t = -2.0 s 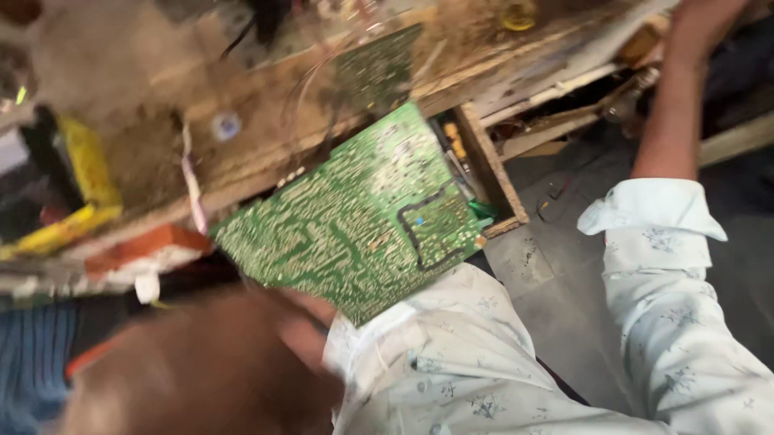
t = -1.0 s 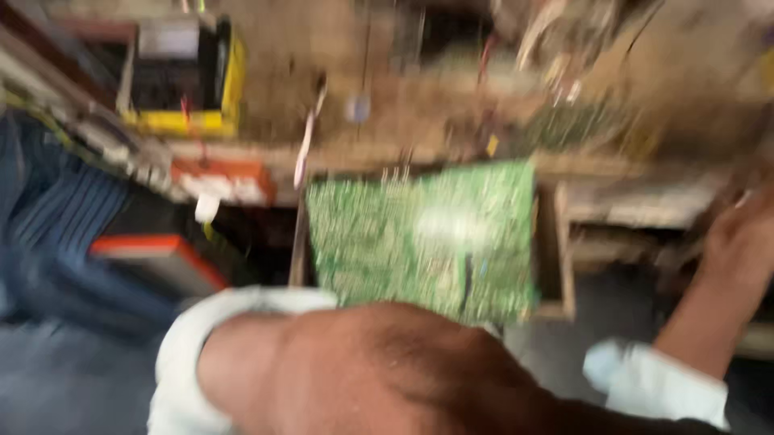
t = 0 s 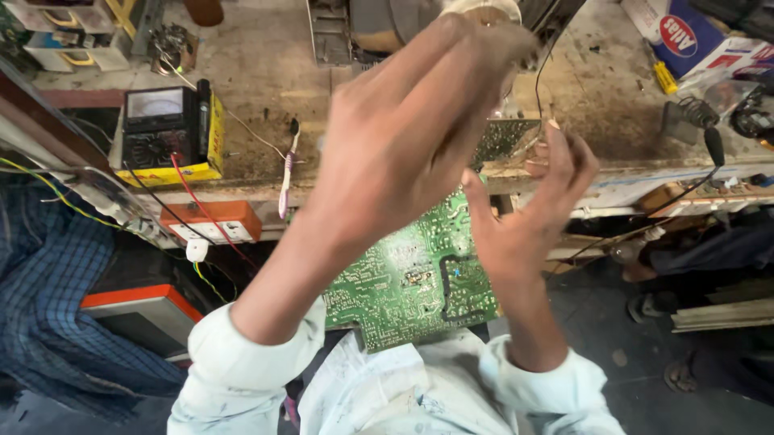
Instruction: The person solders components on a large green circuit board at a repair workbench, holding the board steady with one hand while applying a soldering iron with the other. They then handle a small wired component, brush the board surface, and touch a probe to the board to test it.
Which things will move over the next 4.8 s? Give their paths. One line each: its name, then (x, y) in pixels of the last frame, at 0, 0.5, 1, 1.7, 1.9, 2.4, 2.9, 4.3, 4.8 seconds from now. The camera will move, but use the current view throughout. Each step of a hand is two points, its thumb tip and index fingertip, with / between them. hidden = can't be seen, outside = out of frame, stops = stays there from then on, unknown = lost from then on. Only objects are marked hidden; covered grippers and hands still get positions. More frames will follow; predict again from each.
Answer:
small circuit board with white socket: (508, 139) (483, 136) (485, 145) (484, 147) (484, 150) (478, 153) (475, 157) (468, 158) (488, 187)
left hand: (502, 101)/(533, 50) (453, 131)/(465, 121) (447, 121)/(479, 105) (452, 125)/(480, 109) (453, 127)/(481, 110) (448, 130)/(476, 112) (445, 130)/(474, 113) (446, 136)/(464, 129) (440, 170)/(450, 139)
right hand: (468, 172)/(554, 123) (449, 130)/(520, 113) (444, 146)/(519, 121) (449, 150)/(514, 130) (449, 146)/(515, 132) (446, 148)/(508, 135) (440, 148)/(504, 140) (433, 162)/(491, 141) (452, 203)/(525, 177)

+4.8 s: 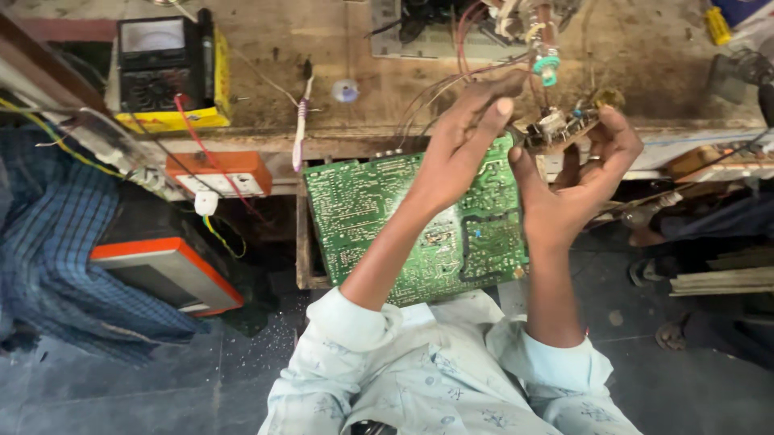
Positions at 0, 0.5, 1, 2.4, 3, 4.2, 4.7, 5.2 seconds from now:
small circuit board with white socket: (564, 128) (546, 151) (517, 165) (504, 158) (501, 154) (496, 155) (482, 167) (529, 123)
left hand: (506, 108)/(516, 73) (513, 147)/(526, 100) (501, 152)/(531, 104) (511, 121)/(493, 130) (496, 118)/(489, 115) (495, 130)/(497, 113) (481, 142)/(491, 124) (529, 102)/(540, 90)
right hand: (513, 147)/(601, 119) (526, 180)/(582, 133) (541, 136)/(537, 118) (516, 134)/(519, 140) (516, 133)/(518, 130) (500, 140)/(502, 128) (503, 144)/(491, 128) (554, 110)/(544, 100)

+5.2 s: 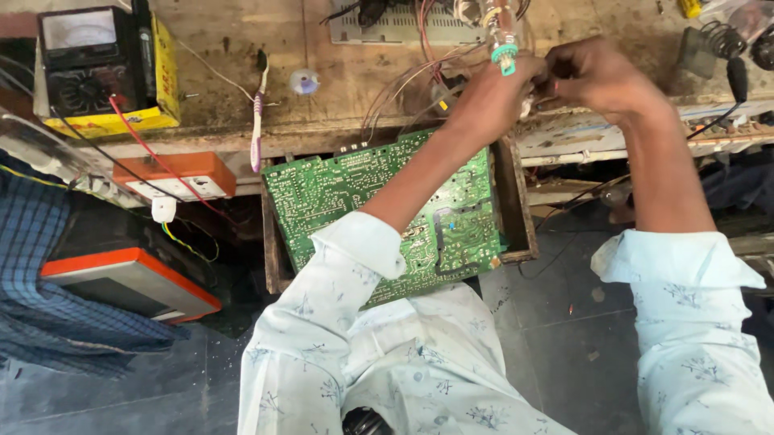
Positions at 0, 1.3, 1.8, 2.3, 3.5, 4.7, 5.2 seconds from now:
small circuit board with white socket: (527, 106) hidden hidden (499, 127) stops
slim dark metal hand tool: hidden hidden hidden hidden (642, 149) (526, 97) hidden

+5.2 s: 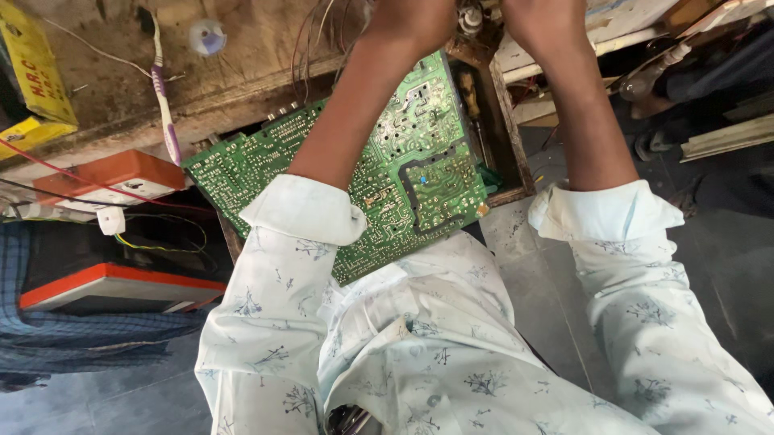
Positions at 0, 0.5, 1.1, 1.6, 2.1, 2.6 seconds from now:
small circuit board with white socket: (471, 36) (469, 34) (465, 41) (464, 42) (450, 28) (450, 28)
slim dark metal hand tool: hidden hidden outside (489, 131) (479, 135) (488, 136)

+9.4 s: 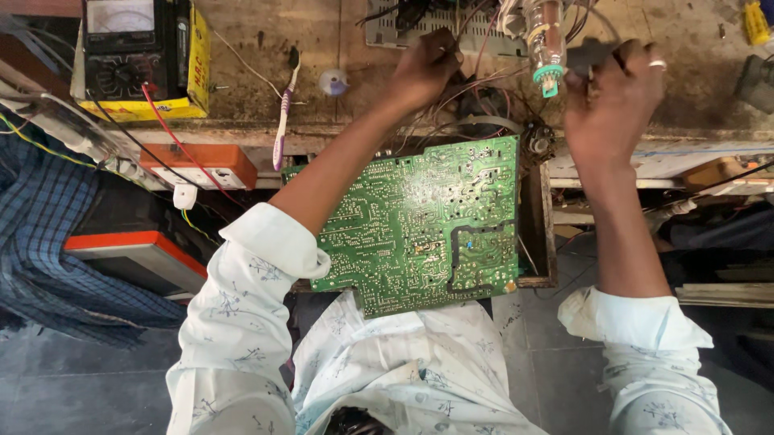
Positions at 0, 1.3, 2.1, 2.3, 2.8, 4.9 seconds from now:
small circuit board with white socket: (539, 144) (539, 144) (539, 144) (539, 144) (532, 143) (530, 168)
black rubber anode cap with cable: (589, 58) hidden (524, 76) (514, 84) (514, 84) hidden
left hand: (461, 56)/(451, 56) (453, 64)/(460, 36) (490, 105)/(470, 90) (497, 101)/(462, 59) (475, 98)/(456, 69) unknown
right hand: (577, 87)/(585, 67) (528, 102)/(524, 61) (518, 95)/(534, 68) (537, 97)/(560, 70) (507, 144)/(518, 119) (546, 194)/(548, 190)

